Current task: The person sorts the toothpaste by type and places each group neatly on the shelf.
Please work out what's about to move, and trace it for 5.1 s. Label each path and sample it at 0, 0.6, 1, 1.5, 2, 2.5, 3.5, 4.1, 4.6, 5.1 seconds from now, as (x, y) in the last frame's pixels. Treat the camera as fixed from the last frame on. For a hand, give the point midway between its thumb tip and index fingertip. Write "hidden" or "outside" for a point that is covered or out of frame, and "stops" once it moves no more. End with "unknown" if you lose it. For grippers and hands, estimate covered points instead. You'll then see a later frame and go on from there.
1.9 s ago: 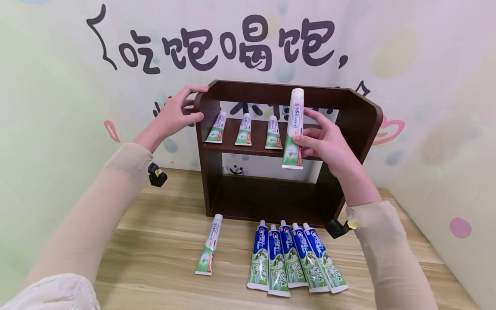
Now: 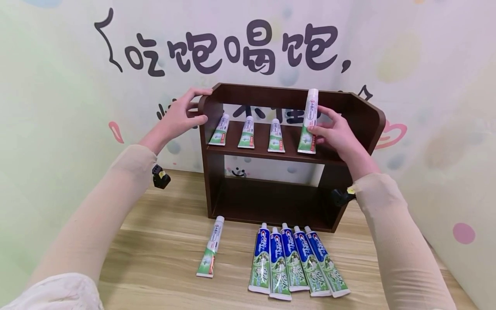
white and green toothpaste tube: (309, 122) (307, 127) (307, 128) (306, 129) (306, 130) (308, 133) (304, 136) stops
right hand: (311, 116) (307, 121) (307, 124) (307, 125) (308, 126) (309, 128) (305, 135) stops

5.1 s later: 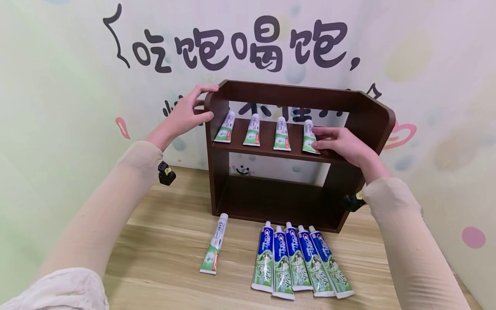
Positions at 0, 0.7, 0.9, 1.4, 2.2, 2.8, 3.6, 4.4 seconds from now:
right hand: (310, 135) (311, 135) (310, 135) (314, 121) (300, 113) (281, 124) (251, 154) (228, 183)

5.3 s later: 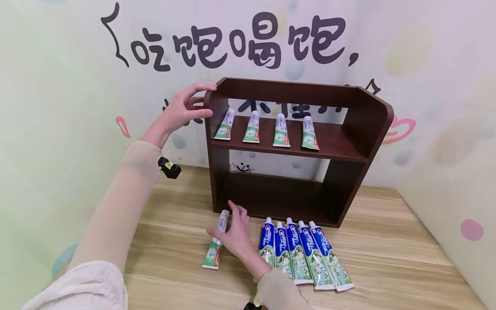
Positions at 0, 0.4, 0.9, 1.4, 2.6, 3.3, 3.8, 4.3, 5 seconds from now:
white and green toothpaste tube: (217, 241) (217, 241) (217, 241) (217, 242) (215, 246) (215, 250) (215, 251) (208, 245) (223, 214)
right hand: (218, 213) (218, 222) (216, 229) (212, 234) (212, 246) (218, 250) (220, 253) (220, 252) (233, 225)

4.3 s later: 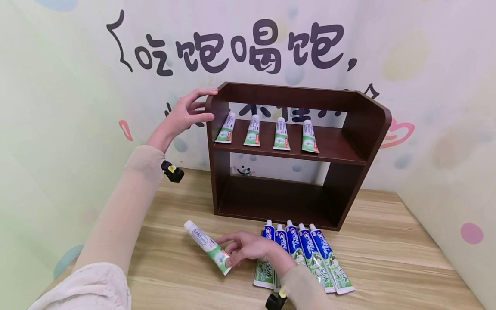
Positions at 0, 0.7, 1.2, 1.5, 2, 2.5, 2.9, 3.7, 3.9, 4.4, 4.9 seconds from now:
white and green toothpaste tube: (209, 246) (224, 215) (248, 190) (264, 178) (297, 162) (330, 149) (348, 143) (350, 136) (346, 141) (342, 147) (342, 148)
right hand: (221, 253) (234, 227) (255, 204) (270, 194) (300, 179) (331, 166) (348, 158) (353, 150) (352, 152) (349, 154) (347, 157)

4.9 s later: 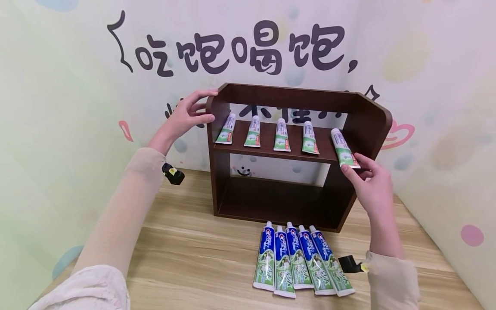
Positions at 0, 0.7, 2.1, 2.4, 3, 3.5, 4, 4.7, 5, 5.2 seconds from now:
right hand: (348, 158) (345, 158) (345, 151) (344, 150) (347, 150) (347, 157) (338, 178) (326, 205) (324, 217) (324, 224)

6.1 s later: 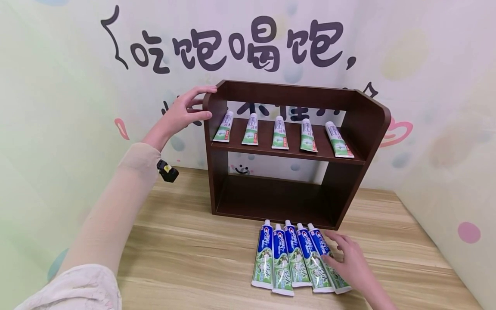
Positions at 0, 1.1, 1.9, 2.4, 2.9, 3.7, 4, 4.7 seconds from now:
blue and green Crest toothpaste tube: (329, 259) (329, 259) (330, 260) (330, 259) (329, 254) (309, 224) (296, 217) (273, 196)
right hand: (322, 244) (321, 253) (323, 251) (323, 248) (325, 245) (310, 221) (297, 213) (275, 195)

